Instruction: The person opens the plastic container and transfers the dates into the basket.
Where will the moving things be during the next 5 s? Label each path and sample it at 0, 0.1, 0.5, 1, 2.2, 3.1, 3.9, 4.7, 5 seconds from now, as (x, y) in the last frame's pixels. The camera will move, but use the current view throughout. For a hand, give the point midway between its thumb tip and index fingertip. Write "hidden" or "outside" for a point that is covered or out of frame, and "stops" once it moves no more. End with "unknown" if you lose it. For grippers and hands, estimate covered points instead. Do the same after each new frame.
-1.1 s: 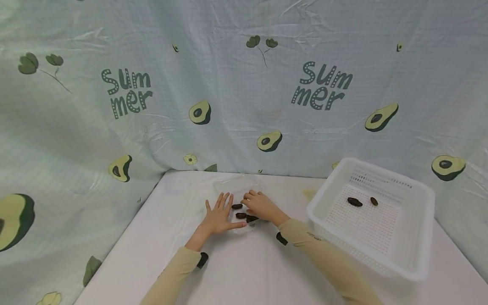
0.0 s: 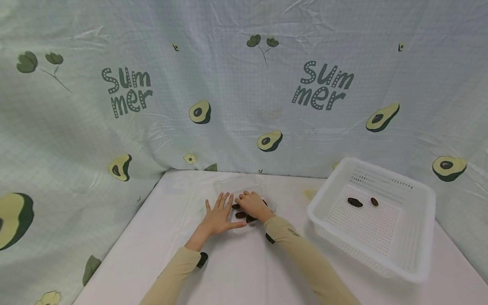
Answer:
slender dark brown date: (236, 206) (236, 206) (239, 208) (244, 209) (284, 196) (348, 196) (367, 186) (364, 192) (365, 192)
right hand: (235, 206) (236, 205) (238, 205) (243, 208) (285, 195) (350, 197) (370, 187) (366, 194) (367, 193)

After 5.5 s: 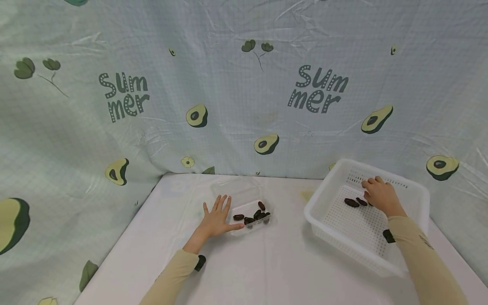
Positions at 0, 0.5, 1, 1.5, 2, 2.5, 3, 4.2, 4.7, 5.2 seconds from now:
right hand: (362, 190) (356, 190) (341, 187) (316, 192) (282, 200) (256, 210) (243, 213) (235, 218) stops

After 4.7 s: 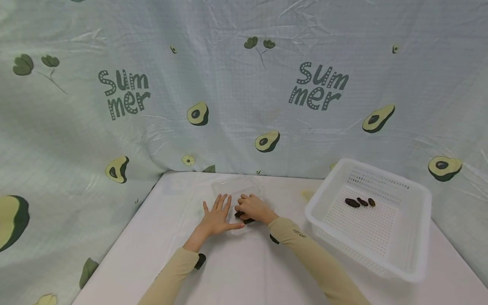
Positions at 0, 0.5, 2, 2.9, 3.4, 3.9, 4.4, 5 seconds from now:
oval dark brown date: (239, 214) (239, 213) (295, 197) (353, 183) (359, 186) (354, 186) (348, 189) (348, 189)
right hand: (236, 216) (237, 214) (292, 199) (348, 186) (356, 187) (351, 187) stops

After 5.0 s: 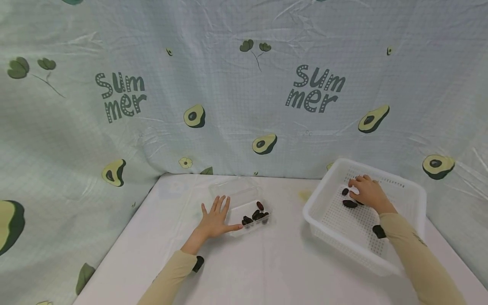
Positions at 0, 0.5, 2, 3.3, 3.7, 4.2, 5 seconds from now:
right hand: (347, 191) (340, 190) (262, 205) (240, 219) (238, 217) (239, 215) (253, 212)

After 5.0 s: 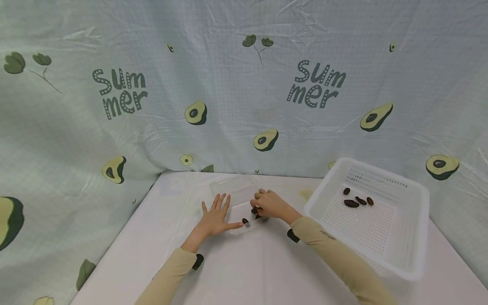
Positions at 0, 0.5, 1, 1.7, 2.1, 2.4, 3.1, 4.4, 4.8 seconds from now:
dark brown date: (255, 210) (268, 196) (312, 189) (362, 179) (371, 179) (367, 181) (349, 194) stops
right hand: (253, 209) (268, 196) (311, 190) (362, 181) (370, 181) (366, 183) (359, 186) (325, 188) (296, 192)

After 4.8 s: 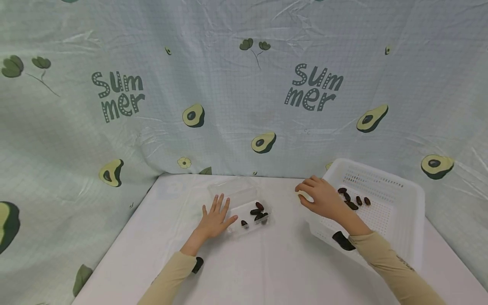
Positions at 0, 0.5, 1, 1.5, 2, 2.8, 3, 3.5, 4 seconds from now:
dark brown date: (255, 212) (255, 212) (255, 212) (255, 212) (254, 210) (253, 203) (254, 202) (261, 198) (290, 193)
left hand: (230, 207) (230, 205) (236, 197) stops
right hand: (294, 195) (262, 207) (253, 208) (249, 212) (250, 210) (250, 202) (252, 201) (258, 198) (286, 194)

